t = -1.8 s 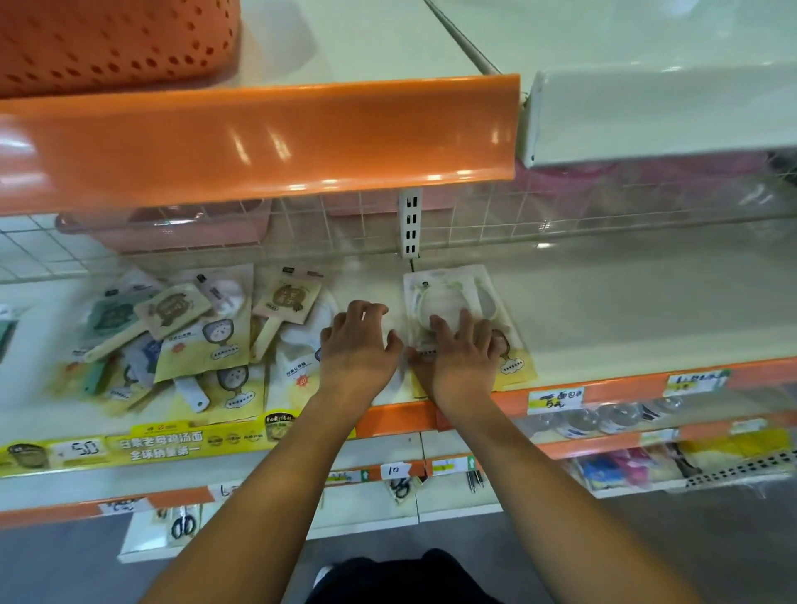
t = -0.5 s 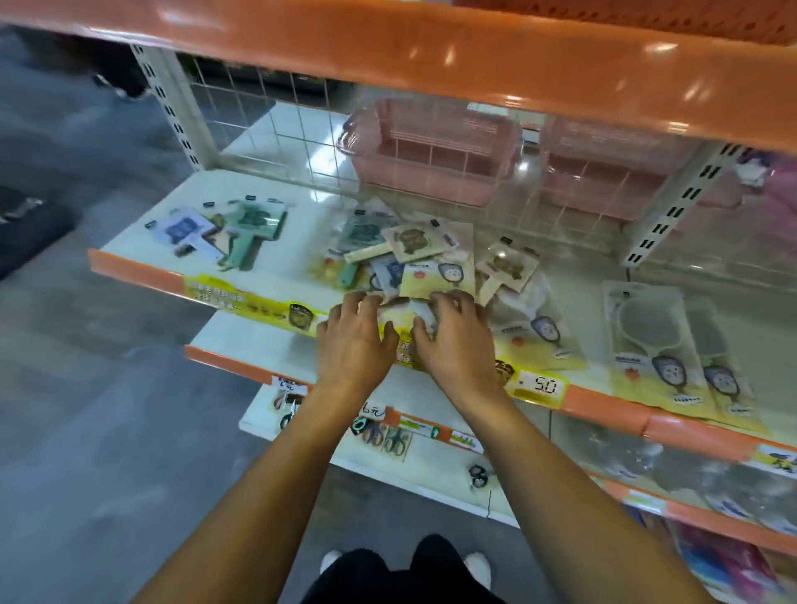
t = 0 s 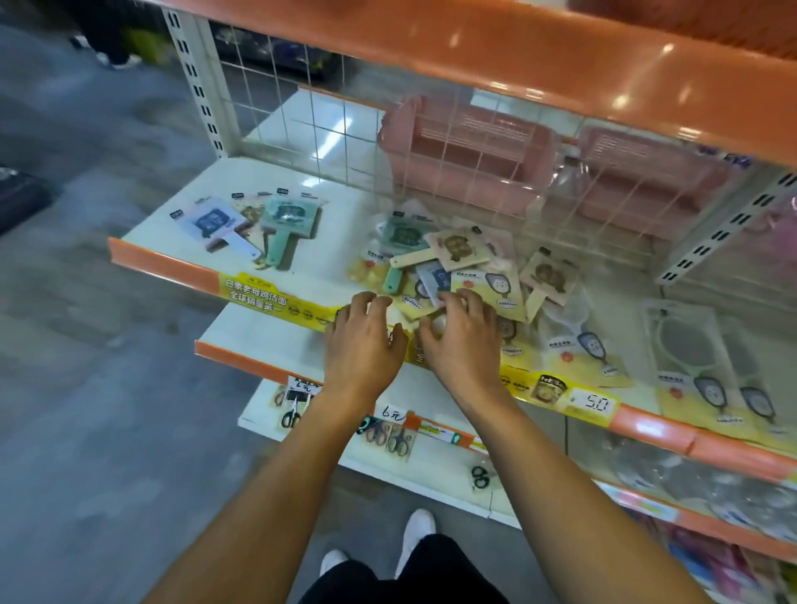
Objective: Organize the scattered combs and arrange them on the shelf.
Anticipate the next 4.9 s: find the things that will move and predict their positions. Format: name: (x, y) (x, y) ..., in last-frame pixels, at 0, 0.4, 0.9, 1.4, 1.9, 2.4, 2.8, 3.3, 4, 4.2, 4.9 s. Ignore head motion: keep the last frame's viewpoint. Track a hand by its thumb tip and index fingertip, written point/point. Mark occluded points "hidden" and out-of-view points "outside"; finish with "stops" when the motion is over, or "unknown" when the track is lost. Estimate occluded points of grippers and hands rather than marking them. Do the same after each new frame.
cream square paddle comb: (451, 250) (451, 250) (452, 248) (464, 261) (460, 261) (409, 242) (301, 217) (245, 196) (239, 194) (246, 199) (246, 199)
left hand: (396, 326)/(385, 302) (381, 288)/(369, 266) (389, 268)/(383, 248) (389, 269)/(389, 251) (402, 267)/(396, 250) (359, 258)/(351, 241) (238, 240)/(226, 221) (172, 212)/(170, 197) (188, 204)/(183, 191) (215, 198)/(211, 181) (369, 247)/(374, 225)
right hand: (425, 319)/(442, 296) (403, 284)/(421, 263) (417, 268)/(436, 243) (417, 270)/(447, 272) (420, 271)/(454, 262) (382, 256)/(405, 243) (281, 241)/(300, 228) (217, 209)/(238, 196) (211, 199)/(239, 184) (234, 186)/(259, 170) (399, 252)/(428, 239)

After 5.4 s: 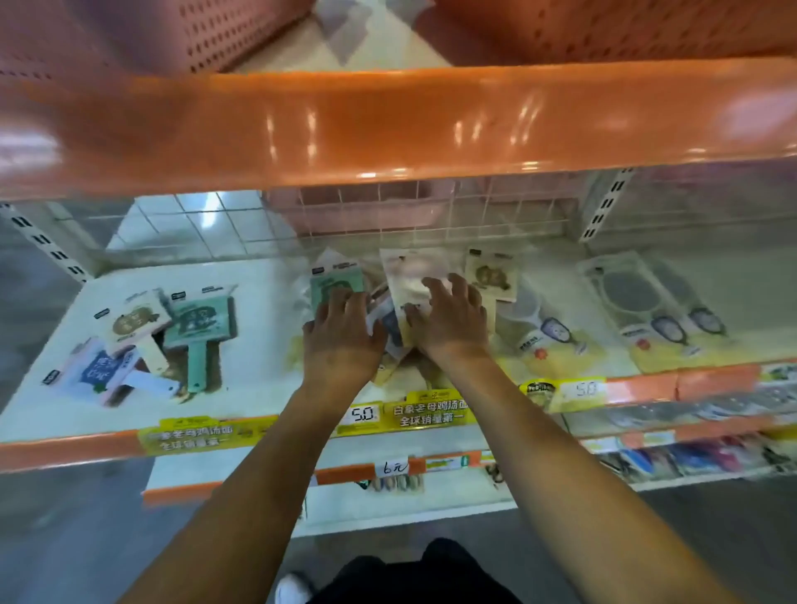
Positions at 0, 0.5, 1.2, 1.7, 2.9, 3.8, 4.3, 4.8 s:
peach round hand mirror in yellow packet: (420, 286) (425, 292) (423, 292) (408, 295) (585, 289) (657, 293) (679, 274) (692, 289)
left hand: (376, 324)/(362, 303) (382, 330)/(366, 309) (367, 322)/(358, 300) (352, 320)/(346, 296) (575, 323)/(562, 295) (641, 317)/(627, 291) (672, 295)/(653, 273) (675, 318)/(641, 300)
right hand: (410, 305)/(426, 279) (410, 332)/(419, 298) (400, 325)/(417, 297) (394, 320)/(402, 299) (602, 321)/(602, 305) (674, 322)/(676, 307) (705, 301)/(705, 278) (711, 315)/(701, 294)

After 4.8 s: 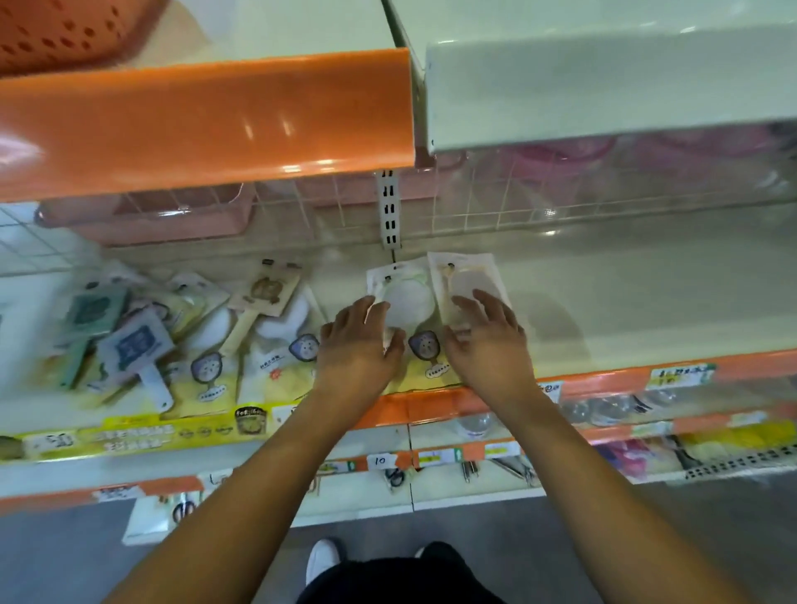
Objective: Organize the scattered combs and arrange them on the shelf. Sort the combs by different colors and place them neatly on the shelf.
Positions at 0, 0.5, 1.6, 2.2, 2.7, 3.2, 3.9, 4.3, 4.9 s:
blue square paddle comb: (137, 347) (137, 347) (137, 347) (140, 339) (137, 345) (130, 314) (44, 312) outside outside
left hand: (399, 336)/(383, 314) (248, 435)/(239, 401) outside (53, 374)/(53, 349) (13, 392)/(28, 360) outside outside outside outside
right hand: (443, 331)/(456, 306) (268, 442)/(263, 407) (54, 395)/(69, 364) (116, 383)/(124, 339) (106, 390)/(131, 345) (94, 348)/(123, 313) (10, 349)/(42, 316) outside outside

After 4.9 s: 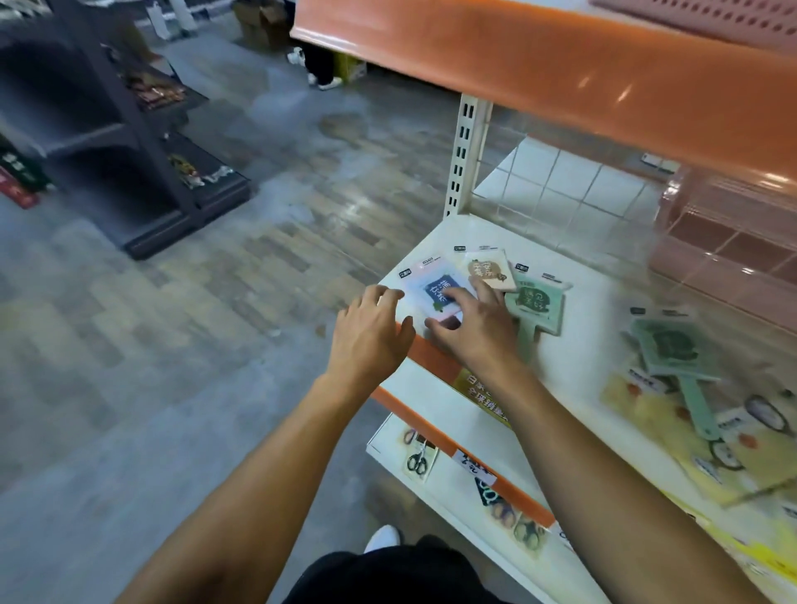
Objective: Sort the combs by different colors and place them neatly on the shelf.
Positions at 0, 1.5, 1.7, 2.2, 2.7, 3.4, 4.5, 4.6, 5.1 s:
green square paddle comb: (674, 349) (674, 349) (666, 346) (657, 341) (659, 343) (615, 321) (546, 286) stops
left hand: (407, 321)/(396, 297) (650, 403)/(648, 372) (648, 397)/(636, 365) (630, 380)/(626, 348) (622, 372)/(616, 341) (574, 356)/(565, 326) (517, 314)/(511, 291) stops
right hand: (428, 319)/(446, 291) (698, 418)/(715, 402) (679, 403)/(707, 388) (646, 368)/(676, 349) (649, 377)/(675, 356) (606, 356)/(635, 332) (534, 309)/(558, 289) (531, 311)/(555, 293) (536, 316)/(560, 294)

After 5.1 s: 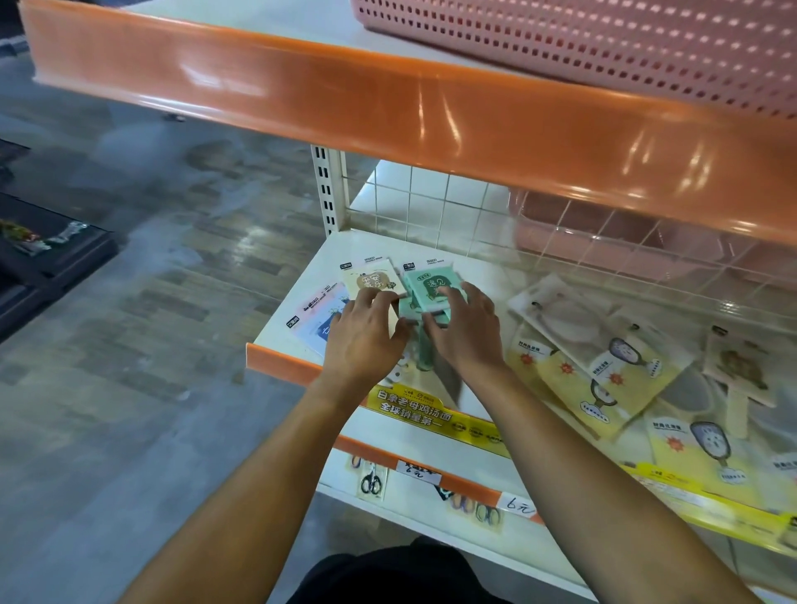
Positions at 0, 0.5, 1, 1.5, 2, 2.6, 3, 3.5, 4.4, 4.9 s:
pink round hand mirror in yellow packet: (593, 336) (593, 336) (593, 336) (593, 336) (593, 336) (576, 328) (575, 332) (567, 335) (557, 335) (580, 338)
left hand: (405, 320)/(393, 299) (432, 335)/(425, 307) (456, 341)/(450, 311) (481, 344)/(478, 315) (513, 352)/(506, 323) (525, 356)/(517, 327) (534, 360)/(524, 331) (540, 362)/(528, 333) (537, 358)/(525, 330) (557, 377)/(544, 348)
right hand: (427, 314)/(444, 287) (461, 329)/(480, 303) (494, 342)/(514, 316) (527, 353)/(548, 323) (548, 359)/(581, 331) (553, 367)/(584, 327) (555, 372)/(587, 338) (560, 372)/(590, 337) (562, 373)/(574, 336) (591, 375)/(599, 346)

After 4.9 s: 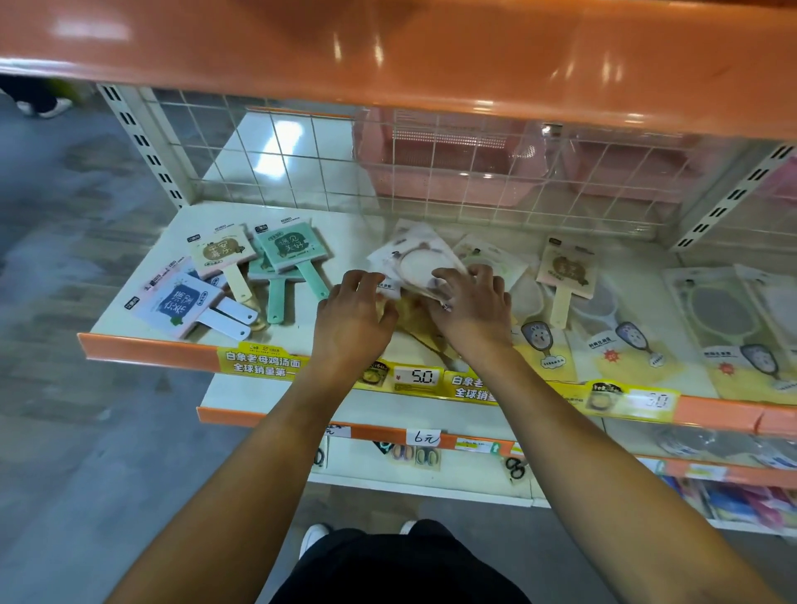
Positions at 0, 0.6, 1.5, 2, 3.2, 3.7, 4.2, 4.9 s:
pink round hand mirror in yellow packet: (426, 269) (448, 277) (623, 323) (768, 331) (706, 315) (713, 316) (721, 329) (721, 329)
left hand: (388, 305)/(378, 282) (400, 314)/(393, 288) (559, 352)/(557, 320) (707, 366)/(699, 331) (676, 339)/(656, 314) (668, 339)/(654, 311) (585, 339)/(569, 310) (450, 314)/(439, 284)
right hand: (428, 299)/(436, 272) (443, 314)/(461, 289) (622, 366)/(645, 344) (774, 371)/(790, 351) (695, 340)/(722, 320) (708, 328)/(729, 312) (627, 317)/(647, 289) (488, 306)/(514, 280)

